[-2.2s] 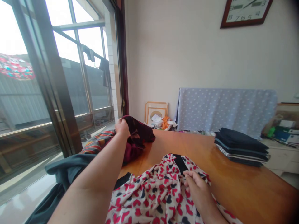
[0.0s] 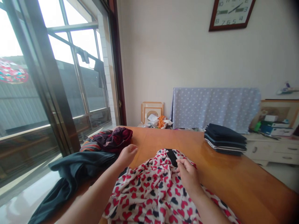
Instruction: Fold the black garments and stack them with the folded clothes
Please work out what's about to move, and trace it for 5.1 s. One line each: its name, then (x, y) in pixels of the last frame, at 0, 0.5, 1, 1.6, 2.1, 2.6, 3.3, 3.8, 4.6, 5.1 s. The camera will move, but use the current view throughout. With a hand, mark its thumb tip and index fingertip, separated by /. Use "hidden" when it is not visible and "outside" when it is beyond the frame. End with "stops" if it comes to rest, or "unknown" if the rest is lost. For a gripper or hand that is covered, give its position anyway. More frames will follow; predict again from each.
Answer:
heart-print top with black trim: (156, 188) (156, 188) (156, 188) (156, 188) (160, 180) (167, 183) (167, 180) (168, 173) (177, 181) (174, 196)
left hand: (138, 149)/(138, 149) (146, 209)/(142, 189) (147, 209)/(142, 190) (140, 214)/(140, 207) outside outside outside outside/(125, 206) unknown
right hand: (179, 162)/(177, 161) (190, 163)/(186, 161) (226, 167)/(219, 163) outside outside outside outside outside unknown

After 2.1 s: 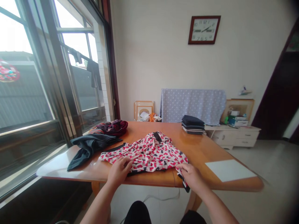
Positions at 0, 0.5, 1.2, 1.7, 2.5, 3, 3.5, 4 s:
heart-print top with black trim: (149, 154) (154, 155) (153, 154) (153, 146) (157, 144) (158, 161) (156, 159) (159, 146)
left hand: (133, 162)/(132, 164) (135, 163)/(134, 164) (134, 169)/(134, 163) (129, 144)/(128, 144) (145, 132)/(124, 112) (142, 147)/(141, 139) (146, 173)/(145, 177) (145, 141)/(143, 132)
right hand: (181, 170)/(176, 168) (206, 159)/(202, 156) (185, 172)/(180, 170) (190, 150)/(187, 149) (203, 133)/(202, 126) (184, 144)/(180, 142) (184, 168)/(185, 170) (181, 138)/(179, 133)

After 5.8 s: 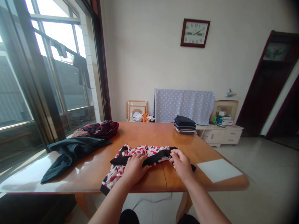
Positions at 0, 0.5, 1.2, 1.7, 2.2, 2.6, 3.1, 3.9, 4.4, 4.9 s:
heart-print top with black trim: (146, 157) (146, 159) (146, 163) (153, 166) (153, 172) (154, 174) (153, 174) (151, 179) (152, 181) (176, 194)
left hand: (147, 166)/(148, 160) (155, 166)/(154, 167) (160, 174)/(157, 171) (130, 155)/(132, 154) unknown
right hand: (173, 153)/(171, 153) (160, 158)/(156, 164) (162, 170)/(163, 174) (190, 158)/(184, 156) (197, 161)/(197, 159) (176, 166)/(174, 167) (164, 170)/(163, 164) (184, 150)/(181, 149) (201, 138)/(195, 137) (200, 129)/(192, 132)

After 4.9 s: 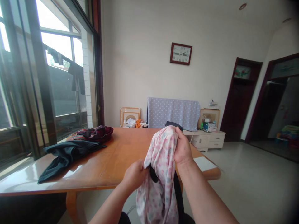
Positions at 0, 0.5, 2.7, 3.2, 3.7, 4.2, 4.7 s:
heart-print top with black trim: (160, 174) (146, 171) (157, 180) (146, 178) (140, 178) (150, 183) (150, 182)
left hand: (151, 168)/(151, 165) (132, 150)/(144, 150) (153, 164)/(154, 159) (134, 145)/(146, 147) (130, 144)/(141, 145) (135, 147)/(142, 149) (135, 147)/(143, 149)
right hand: (176, 128)/(171, 130) (174, 136)/(170, 137) (171, 137)/(166, 136) (165, 147)/(164, 145) (151, 159)/(149, 159) (169, 146)/(164, 148) (168, 146)/(161, 148)

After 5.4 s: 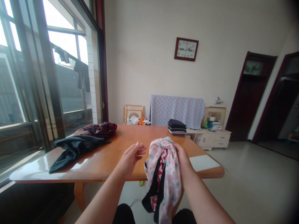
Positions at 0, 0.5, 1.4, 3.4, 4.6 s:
heart-print top with black trim: (163, 175) (154, 154) (152, 169) (148, 167) (149, 159)
left hand: (140, 145)/(144, 146) (132, 131)/(133, 129) (127, 159)/(128, 159) (121, 153)/(116, 149) (130, 140)/(129, 144)
right hand: (172, 143)/(166, 147) (173, 122)/(170, 120) (162, 145)/(160, 144) unknown

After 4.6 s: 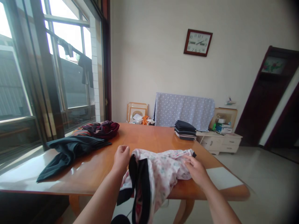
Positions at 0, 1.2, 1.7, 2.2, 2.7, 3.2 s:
heart-print top with black trim: (156, 173) (155, 164) (158, 167) (152, 164) (152, 161) (149, 166)
left hand: (133, 147)/(132, 150) (127, 141)/(129, 145) (136, 167)/(128, 172) (114, 146)/(114, 146) (117, 150)/(115, 150) (118, 153)/(118, 156)

